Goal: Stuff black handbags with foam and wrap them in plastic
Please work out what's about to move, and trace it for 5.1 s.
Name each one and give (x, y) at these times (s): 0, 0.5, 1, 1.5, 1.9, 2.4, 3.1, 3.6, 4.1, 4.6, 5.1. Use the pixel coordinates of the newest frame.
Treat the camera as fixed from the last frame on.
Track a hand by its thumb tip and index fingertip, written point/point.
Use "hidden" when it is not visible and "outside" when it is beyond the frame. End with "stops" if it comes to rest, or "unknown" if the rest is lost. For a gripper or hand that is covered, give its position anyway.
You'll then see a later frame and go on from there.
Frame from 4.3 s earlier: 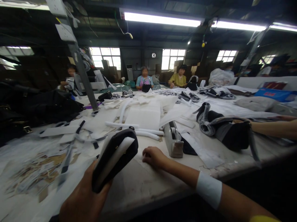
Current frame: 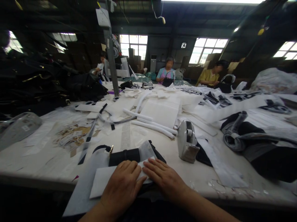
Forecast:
white foam pad: (120, 179) (121, 184) (125, 183) (128, 182) (125, 183) (120, 186) (120, 184) (122, 182) (122, 183) (121, 182) (119, 184)
translucent wrapping strip: (147, 152) (147, 152) (146, 149) (137, 141) (142, 147) (154, 172) (155, 176) (154, 169) (150, 162) (147, 159) (146, 159)
left hand: (143, 176)/(142, 170) (138, 186)/(148, 169) (132, 189)/(147, 169) (136, 189)/(148, 170) (129, 195)/(148, 170) (128, 194)/(147, 170) (138, 187)/(148, 172) (137, 187)/(148, 172) (137, 188)/(149, 170) (132, 192)/(148, 169) (132, 193)/(148, 172)
right hand: (151, 181)/(142, 170) (153, 180)/(142, 171) (143, 139)/(146, 142) (132, 143)/(137, 142) (139, 147)/(137, 145) (152, 180)/(141, 167) (165, 204)/(163, 192) (173, 215)/(165, 215) outside/(171, 221) (156, 172)/(147, 168) (153, 174)/(150, 179)

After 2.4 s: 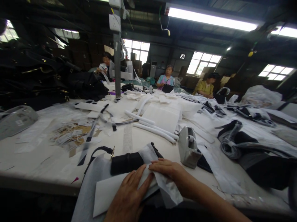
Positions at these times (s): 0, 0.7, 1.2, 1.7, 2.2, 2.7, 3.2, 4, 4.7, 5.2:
black handbag: (127, 174) (129, 176) (128, 173) (127, 174) (127, 174) (127, 174) (127, 174) (128, 174) (128, 174) (128, 159)
white foam pad: (124, 190) (124, 188) (127, 186) (127, 186) (125, 186) (123, 188) (126, 187) (127, 189) (125, 187) (125, 162)
translucent wrapping strip: (160, 176) (159, 181) (158, 173) (154, 166) (153, 163) (152, 163) (150, 160) (153, 168) (154, 169) (153, 159)
left hand: (132, 199)/(153, 174) (142, 192)/(153, 176) (141, 191)/(154, 176) (142, 193)/(154, 174) (136, 197)/(154, 173) (136, 198)/(154, 176) (135, 197)/(153, 178) (138, 194)/(152, 182) (135, 196)/(154, 176) (138, 167)/(149, 159)
right hand: (159, 185)/(148, 170) (171, 210)/(169, 197) (180, 221)/(171, 221) outside (163, 176)/(154, 171) (161, 178)/(158, 183) (155, 166)/(147, 166) (150, 159)/(142, 154) (164, 197)/(157, 185) (158, 169)/(151, 163)

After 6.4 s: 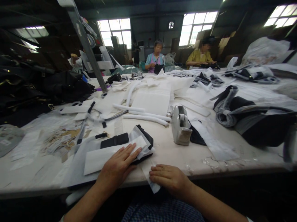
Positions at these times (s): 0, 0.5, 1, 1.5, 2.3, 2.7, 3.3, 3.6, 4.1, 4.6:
translucent wrapping strip: (146, 160) (147, 160) (137, 142) (136, 140) (139, 141) stops
piece of clear tape: hidden hidden hidden hidden hidden hidden (185, 122) (181, 121) (186, 131) (179, 142)
left hand: (135, 163)/(140, 149) (132, 161)/(141, 151) (132, 161)/(142, 152) (131, 160)/(138, 153) (126, 164)/(137, 150) (127, 166)/(139, 152) (129, 165)/(140, 152) stops
right hand: (157, 182)/(150, 178) (162, 186)/(154, 182) (146, 151)/(140, 151) (140, 142)/(138, 146) (136, 147)/(138, 142) (134, 141)/(137, 136) (186, 122)/(187, 128) (186, 116)/(183, 123) (187, 131)/(186, 134) (181, 145)/(180, 144)

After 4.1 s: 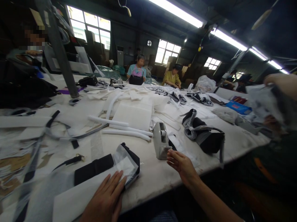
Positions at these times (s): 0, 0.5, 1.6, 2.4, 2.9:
white foam pad: (93, 195) (92, 194) (98, 194) (97, 190) (93, 191)
translucent wrapping strip: (125, 162) (125, 162) (129, 168) (126, 166) (122, 160)
piece of clear tape: (169, 150) (164, 160) hidden (120, 166) hidden
left hand: (117, 194)/(127, 177) (116, 196)/(128, 176) (113, 206)/(127, 179) (110, 204)/(127, 177) (114, 198)/(126, 175)
right hand: (170, 151)/(169, 152) (166, 164)/(165, 162) unknown

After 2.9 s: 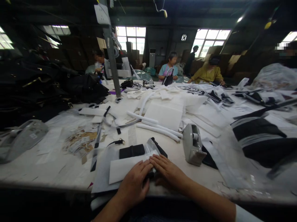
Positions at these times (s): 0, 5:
black handbag: (131, 162) (139, 158)
white foam pad: (131, 168) (136, 153)
translucent wrapping strip: (152, 152) (154, 138)
left hand: (145, 180)/(155, 165) (128, 178)/(127, 162)
right hand: (155, 179)/(149, 161) (156, 189)/(149, 186)

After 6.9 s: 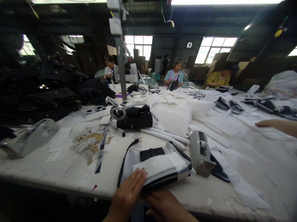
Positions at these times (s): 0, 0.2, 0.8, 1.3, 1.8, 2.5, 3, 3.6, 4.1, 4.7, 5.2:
black handbag: (155, 165) (153, 165) (148, 165) (149, 167) (152, 167) (152, 169) (149, 165) hidden hidden (151, 168) (153, 165)
white foam pad: (154, 168) (154, 169) (152, 169) (151, 170) (152, 171) (154, 172) (155, 169) hidden hidden (153, 171) (160, 165)
translucent wrapping strip: (177, 160) (175, 160) (170, 149) (171, 151) (174, 157) (174, 155) hidden hidden hidden (173, 153) (174, 159)
translucent wrapping strip: (138, 211) (142, 209) (136, 150) (135, 148) (137, 155) (141, 168) (136, 160) (132, 156) (132, 155) (136, 152) (138, 159)
right hand: (146, 219)/(137, 197) (150, 207)/(143, 197) (134, 146)/(137, 143) (131, 144)/(134, 138) (140, 157)/(138, 142) (140, 148)/(134, 153) (131, 150)/(129, 150) (125, 142)/(126, 147) (133, 154)/(131, 150) (139, 154)/(136, 153) (141, 167)/(136, 169)

